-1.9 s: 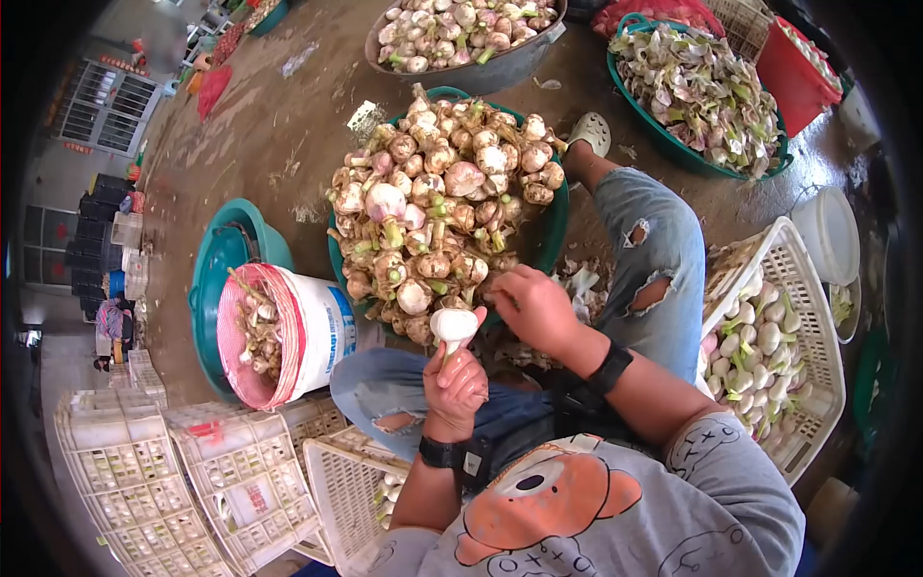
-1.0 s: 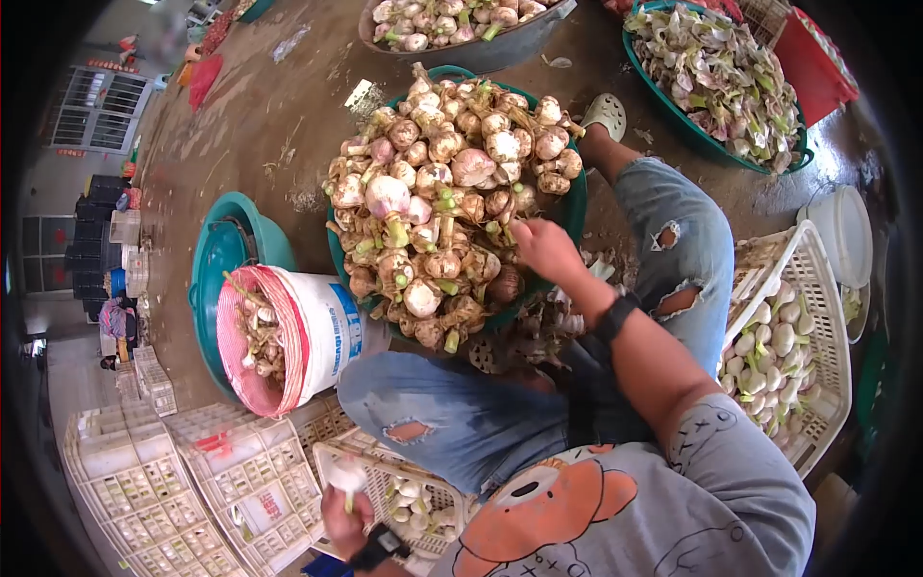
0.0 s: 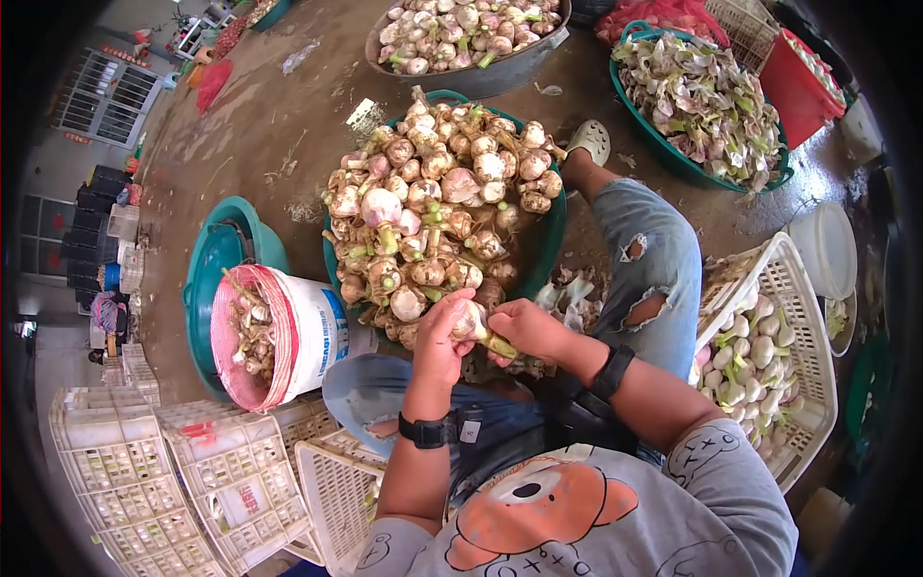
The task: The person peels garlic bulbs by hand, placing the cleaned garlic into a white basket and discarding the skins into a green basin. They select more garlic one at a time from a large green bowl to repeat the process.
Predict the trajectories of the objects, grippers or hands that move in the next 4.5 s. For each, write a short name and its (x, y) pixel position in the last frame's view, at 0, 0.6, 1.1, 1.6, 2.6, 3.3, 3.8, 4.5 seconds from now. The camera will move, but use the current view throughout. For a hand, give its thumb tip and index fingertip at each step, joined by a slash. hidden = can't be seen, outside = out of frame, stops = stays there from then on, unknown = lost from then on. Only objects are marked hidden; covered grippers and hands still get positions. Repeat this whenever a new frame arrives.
garlic bulb: (469, 323) (471, 344) (433, 308) (313, 473) hidden hidden hidden hidden
garlic bulb: hidden hidden hidden hidden (480, 268) (464, 343) (465, 337) (447, 313)
left hand: (457, 302)/(471, 295) (478, 322)/(473, 308) (408, 317)/(419, 310) (314, 461)/(326, 454) (439, 306)/(441, 304) (449, 311)/(459, 320) (442, 304)/(468, 303) (418, 316)/(431, 305)
right hand: (487, 323)/(486, 341) (495, 331)/(495, 327) (496, 361)/(484, 362) (525, 295)/(520, 279) (487, 299)/(494, 255) (490, 336)/(501, 335) (486, 324)/(487, 339) (513, 343)/(496, 339)

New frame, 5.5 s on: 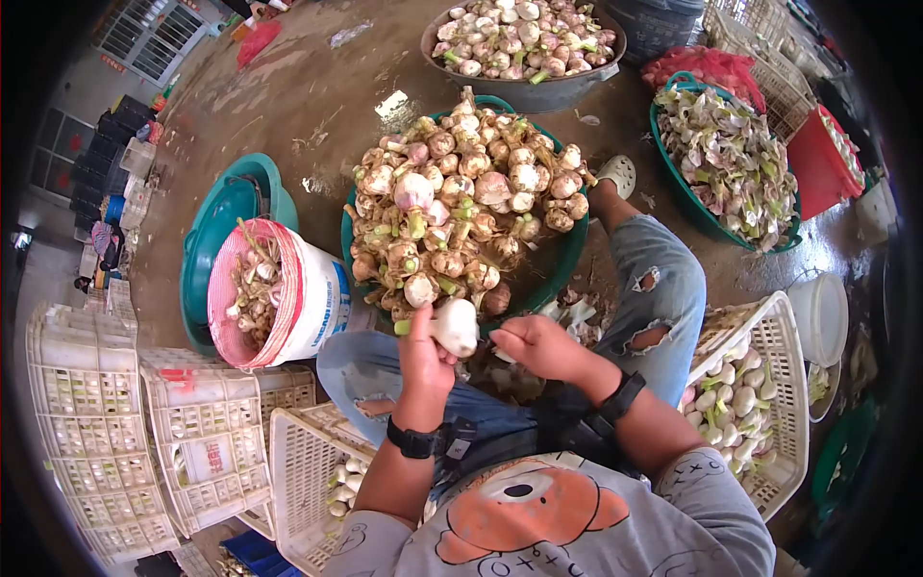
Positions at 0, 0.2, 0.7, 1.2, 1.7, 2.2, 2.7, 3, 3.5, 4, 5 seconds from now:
garlic bulb: (456, 326) (428, 319) (433, 322) (323, 425) hidden hidden hidden hidden hidden hidden hidden
garlic bulb: hidden hidden hidden hidden (515, 254) (482, 306) (498, 321) (507, 310) (481, 303) (472, 313) hidden
left hand: (422, 305)/(437, 314) (404, 308)/(421, 311) (412, 309)/(430, 312) (310, 404)/(304, 396) (507, 322)/(497, 308) (476, 289)/(481, 292) (511, 336)/(506, 297) (502, 337)/(522, 311) (467, 320)/(458, 306) (452, 318)/(445, 312) (409, 410)/(405, 377)
right hand: (495, 340)/(510, 349) (508, 342)/(534, 342) (512, 314)/(515, 341) (528, 297)/(534, 290) (526, 262)/(528, 263) (496, 318)/(505, 325) (513, 309)/(510, 316) (519, 305)/(513, 310) (536, 301)/(543, 292) (529, 338)/(538, 339) (486, 295)/(492, 260)

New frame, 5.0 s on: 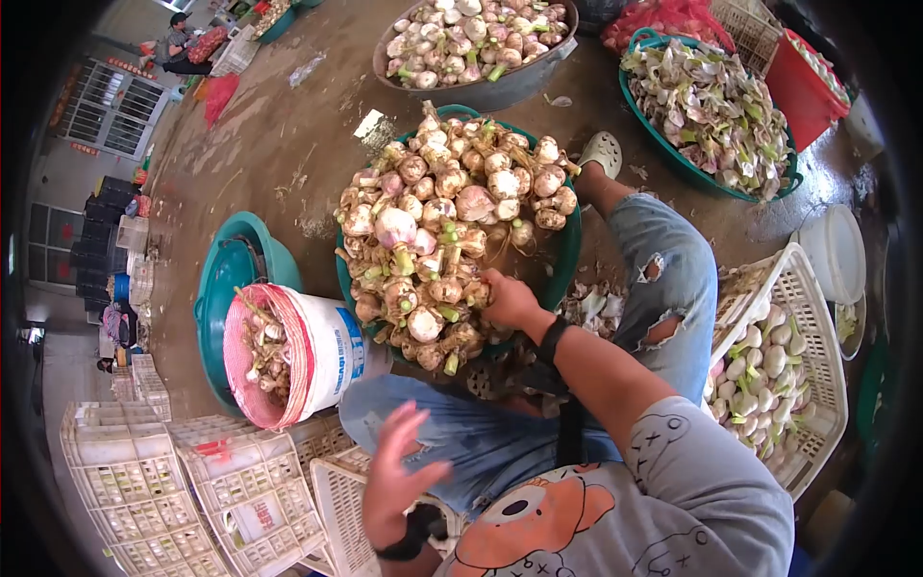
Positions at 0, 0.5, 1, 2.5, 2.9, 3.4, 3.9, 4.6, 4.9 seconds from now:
garlic bulb: (476, 293) (473, 319) (480, 335) (484, 336) (482, 356) (460, 364) (454, 375) hidden hidden
garlic bulb: hidden hidden hidden hidden hidden hidden hidden (471, 287) (502, 306)
left hand: (427, 455)/(417, 425) (468, 316)/(462, 297) (457, 326)/(471, 320) (456, 346)/(443, 337) (464, 355)/(446, 339) (424, 352)/(434, 341) (413, 355)/(415, 332) (351, 460)/(335, 441) (463, 345)/(441, 319)
right hand: (490, 314)/(489, 277) (507, 350)/(508, 328) (504, 363)/(519, 363) (542, 377)/(544, 380) (497, 364)/(486, 348) (552, 350)/(561, 338) (526, 408)/(523, 390) (504, 304)/(496, 295) (495, 287)/(501, 270)

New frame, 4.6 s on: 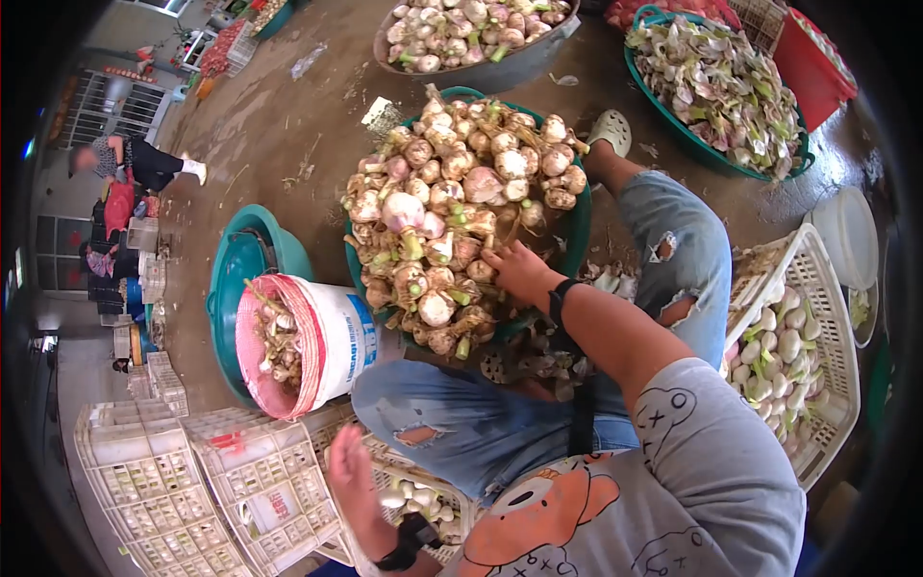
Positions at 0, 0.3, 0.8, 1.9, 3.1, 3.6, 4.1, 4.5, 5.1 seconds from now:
garlic bulb: (482, 270) (512, 288) (478, 341) (449, 325) hidden hidden hidden hidden hidden
garlic bulb: hidden hidden hidden hidden (515, 269) (500, 320) (493, 315) (494, 315) (511, 323)
left hand: (361, 447)/(345, 429) (472, 329)/(450, 302) (478, 327)/(476, 318) (422, 331)/(443, 321) (472, 308)/(474, 301) (489, 297)/(499, 300) (478, 302)/(489, 286) (486, 303)/(496, 288) (488, 299)/(507, 287)
right hand: (515, 286)/(507, 277) (505, 269)/(510, 251) (508, 361)/(518, 357) (533, 366)/(524, 371) (528, 274)/(532, 274) (517, 342)/(530, 344) (526, 306)/(521, 304) (522, 327)/(527, 326) (529, 316)/(529, 315)

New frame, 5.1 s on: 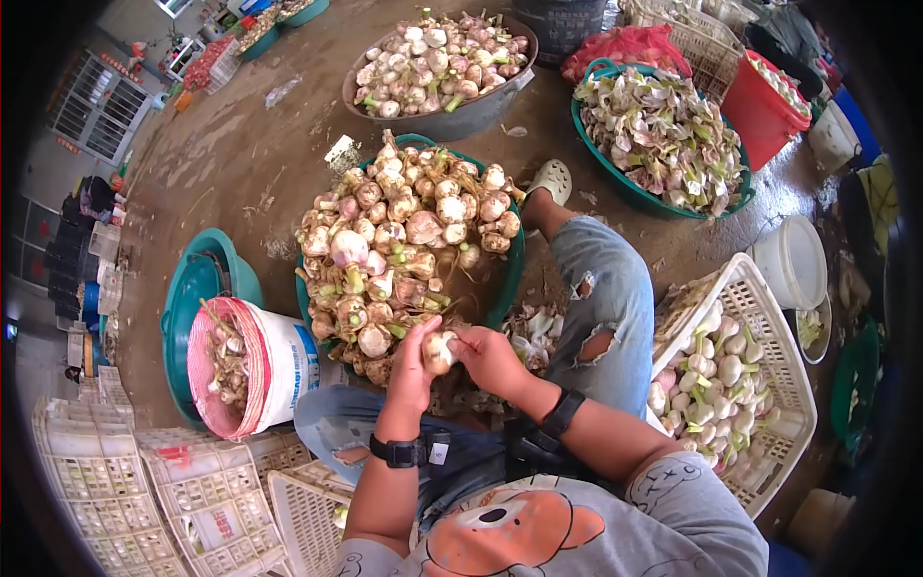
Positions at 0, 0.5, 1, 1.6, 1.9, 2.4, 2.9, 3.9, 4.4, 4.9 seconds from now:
garlic bulb: (438, 351) (455, 330) (395, 350) (401, 352) (309, 478) hidden hidden hidden hidden hidden
garlic bulb: hidden hidden (448, 331) (448, 331) (445, 330) (439, 326) (404, 372) (427, 369) (442, 364) (390, 339)
left hand: (418, 328)/(436, 319) (453, 352)/(449, 331) (379, 339)/(393, 335) (372, 336)/(385, 335) (311, 462)/(309, 456) (434, 347)/(400, 325) (409, 366)/(411, 347) (422, 369)/(433, 341) (436, 389)/(436, 350) (360, 343)/(371, 340)
right hand: (454, 345)/(455, 344) (472, 318)/(457, 325) (571, 294)/(557, 279) (465, 386)/(489, 382) (455, 326)/(458, 316) (442, 295)/(452, 281) (437, 386)/(448, 380) (444, 364)/(448, 382) (447, 339)/(451, 355) (488, 400)/(495, 390)

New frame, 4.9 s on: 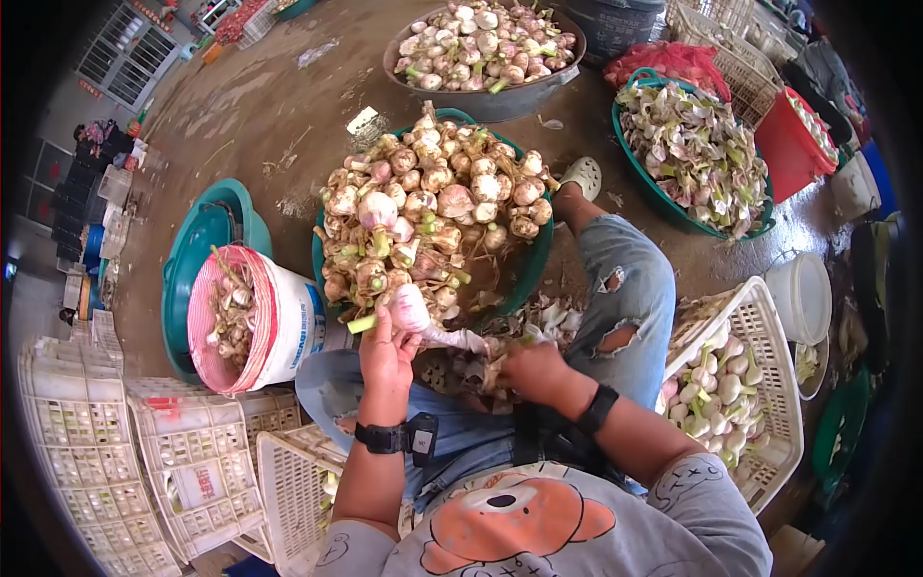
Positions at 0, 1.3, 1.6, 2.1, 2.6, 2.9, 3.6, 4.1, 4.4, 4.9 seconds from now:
garlic bulb: (408, 309) (266, 425) (267, 399) (267, 399) (267, 399) (267, 399) (267, 399) (267, 399) (267, 399) (268, 406)
garlic bulb: hidden hidden hidden (442, 292) (454, 314) (464, 337) (423, 323) (393, 335) (283, 510) hidden
left hand: (384, 307)/(393, 306) (264, 466)/(273, 440) (312, 365)/(336, 360) (444, 278)/(445, 279) (439, 304)/(452, 287) (477, 356)/(470, 304) (386, 307)/(405, 311) (344, 334)/(378, 331) (266, 482)/(259, 497) (275, 416)/(260, 401)
right hand: (503, 381)/(511, 372) (467, 269)/(470, 271) (456, 266)/(460, 272) (460, 313)/(475, 317) (475, 310)/(467, 333) (484, 319)/(486, 325) (512, 362)/(520, 358) (483, 371)/(488, 353) (473, 336)/(486, 331) (489, 305)/(503, 307)

